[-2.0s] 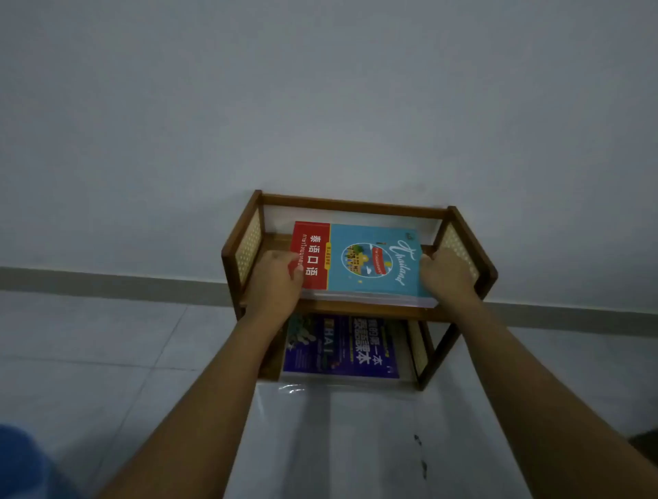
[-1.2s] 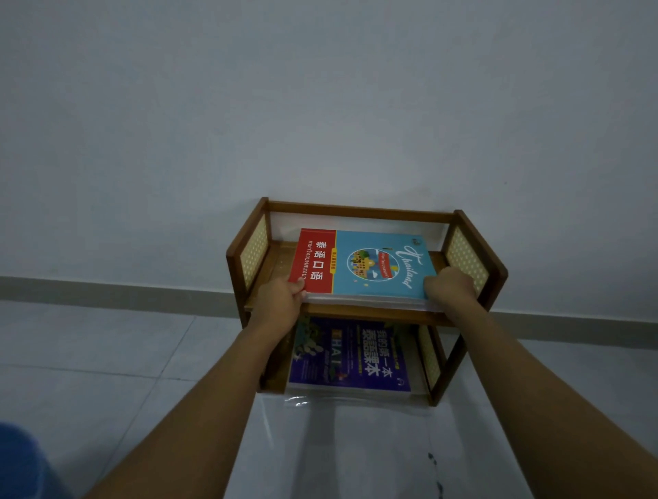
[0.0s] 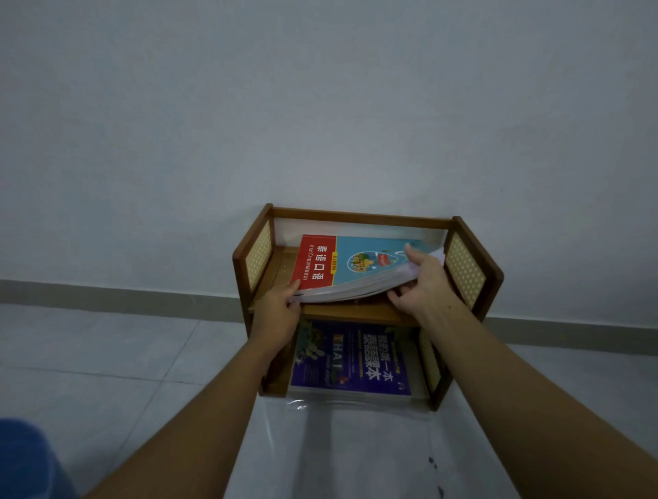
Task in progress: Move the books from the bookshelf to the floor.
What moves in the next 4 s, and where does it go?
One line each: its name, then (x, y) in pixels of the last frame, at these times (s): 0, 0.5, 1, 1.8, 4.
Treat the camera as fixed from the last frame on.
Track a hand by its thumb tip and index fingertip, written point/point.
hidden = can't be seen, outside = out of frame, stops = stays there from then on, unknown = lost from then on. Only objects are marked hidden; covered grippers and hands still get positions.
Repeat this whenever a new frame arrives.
light blue and red Thai book: (360, 265) (361, 260) (374, 264) (304, 460) outside
left hand: (297, 297)/(295, 275) (280, 281)/(292, 268) (261, 255)/(277, 248) (267, 392)/(267, 414) (295, 380)/(288, 389)
right hand: (393, 246)/(400, 258) (373, 255)/(409, 266) (396, 274)/(425, 271) (353, 388)/(347, 342) (371, 389)/(376, 396)

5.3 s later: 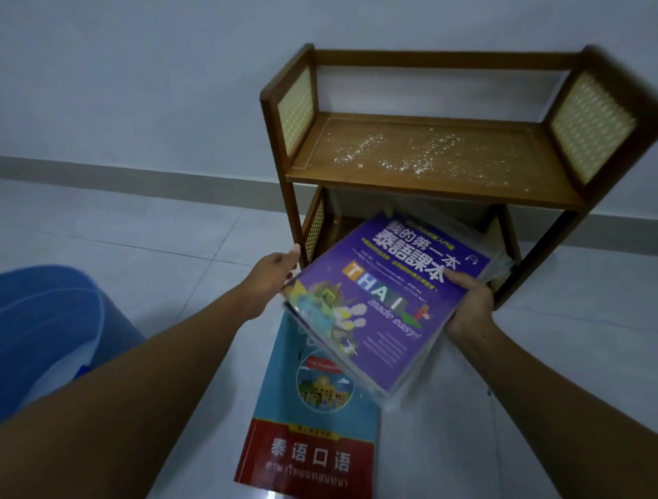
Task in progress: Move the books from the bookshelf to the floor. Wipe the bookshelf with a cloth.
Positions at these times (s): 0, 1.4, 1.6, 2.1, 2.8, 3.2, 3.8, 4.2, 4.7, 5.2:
purple Thai textbook in plastic cover: (386, 298) (335, 390) (334, 389) (335, 380) stops
dark blue cloth: outside outside outside outside outside outside (51, 299) (491, 151) (546, 163) (535, 154)
left hand: (300, 249)/(305, 270) (279, 373)/(265, 384) (278, 372)/(268, 373) (266, 289)/(269, 289) outside outside (120, 245)/(140, 254) (310, 171)/(312, 174) (346, 170)/(337, 141) (340, 175)/(326, 136)
right hand: (432, 275)/(432, 270) (369, 340)/(385, 344) (372, 341)/(385, 345) (348, 276)/(353, 255) (21, 386)/(85, 363) (20, 436)/(91, 389) (256, 165)/(259, 175) (497, 119)/(490, 137) (475, 173)/(515, 167) (486, 152)/(517, 130)

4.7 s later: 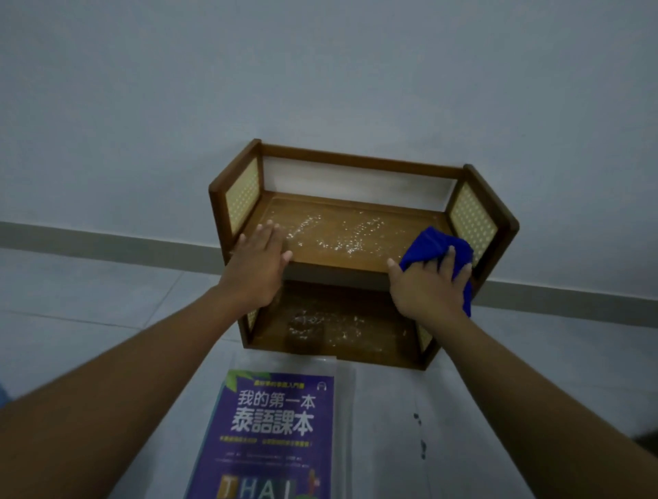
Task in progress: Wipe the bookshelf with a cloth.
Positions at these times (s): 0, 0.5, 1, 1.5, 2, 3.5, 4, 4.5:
dark blue cloth: (439, 259) (437, 249) (392, 250) (376, 250) (427, 264) (437, 255) (363, 222) (421, 230)
left hand: (286, 250)/(279, 223) (281, 253)/(270, 218) (282, 255)/(268, 218) (282, 253)/(267, 216) (282, 253)/(267, 218) (233, 171)/(232, 161) (227, 170)/(236, 158) (227, 170)/(234, 158)
right hand: (394, 257)/(425, 251) (403, 237)/(425, 220) (362, 237)/(374, 219) (338, 238)/(354, 215) (403, 267)/(407, 254) (403, 242)/(417, 225) (336, 216)/(349, 200) (391, 219)/(404, 212)

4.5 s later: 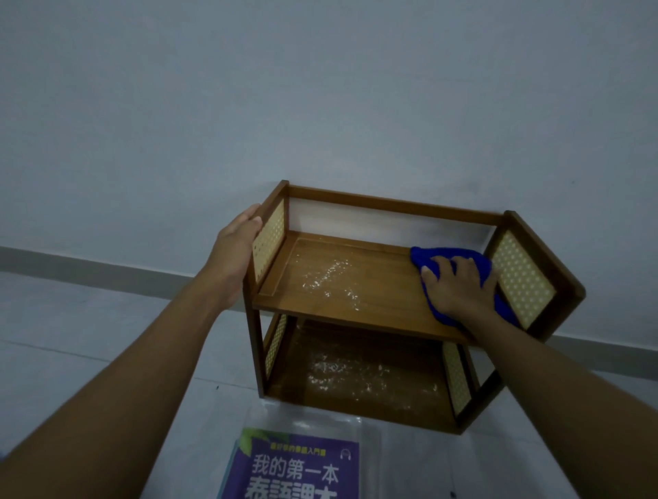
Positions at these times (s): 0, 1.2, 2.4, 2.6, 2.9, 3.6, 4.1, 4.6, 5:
dark blue cloth: (460, 281) (344, 263) (328, 261) (322, 273) (318, 293) (357, 303) (312, 293) (321, 267) (327, 257)
right hand: (425, 267)/(438, 257) (311, 255)/(321, 239) (298, 254)/(301, 240) (289, 265)/(291, 253) (274, 296)/(281, 279) (306, 304)/(318, 290) (283, 315)/(275, 293) (291, 260)/(293, 254) (295, 248)/(302, 238)

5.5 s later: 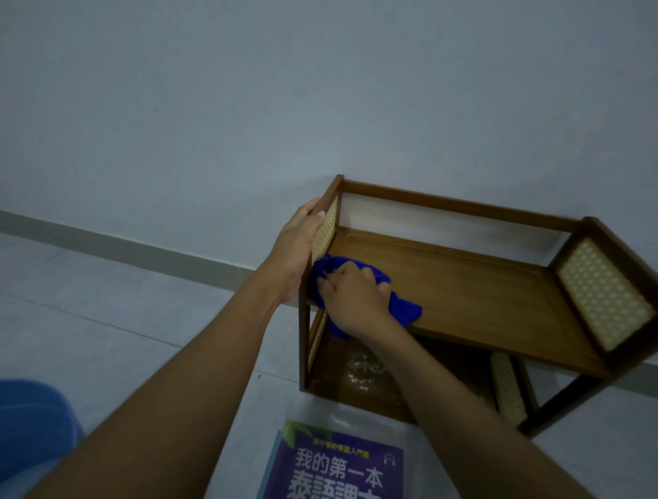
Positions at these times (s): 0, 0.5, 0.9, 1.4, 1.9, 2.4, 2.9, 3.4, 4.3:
dark blue cloth: (358, 291) (360, 289) (373, 294) (452, 312) (362, 290) (369, 258) (426, 270) (532, 294) (516, 297)
right hand: (323, 275)/(323, 286) (313, 304)/(323, 267) (347, 325)/(343, 289) (416, 335)/(409, 304) (328, 301)/(321, 270) (337, 251)/(342, 230) (402, 261)/(403, 243) (501, 274)/(515, 262) (467, 282)/(487, 264)

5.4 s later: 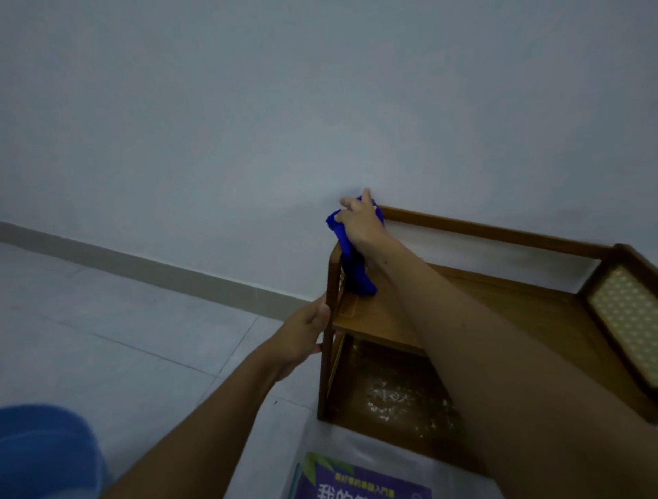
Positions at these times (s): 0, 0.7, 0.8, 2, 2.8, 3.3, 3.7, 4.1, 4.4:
dark blue cloth: (353, 248) (355, 249) (355, 254) (413, 221) (437, 223) (538, 243) (579, 256) outside outside
left hand: (334, 298)/(345, 293) (329, 297)/(346, 301) (330, 297)/(346, 299) (350, 230)/(359, 201) (346, 235)/(358, 203) (337, 238)/(357, 202) (383, 233)/(389, 194) (515, 312)/(512, 274) (529, 358)/(524, 325)
right hand: (338, 215)/(339, 203) (358, 227)/(345, 228) (355, 238)/(339, 237) (381, 236)/(369, 209) (428, 251)/(404, 216) (526, 272)/(504, 234) (573, 288)/(566, 243) outside outside/(624, 293)

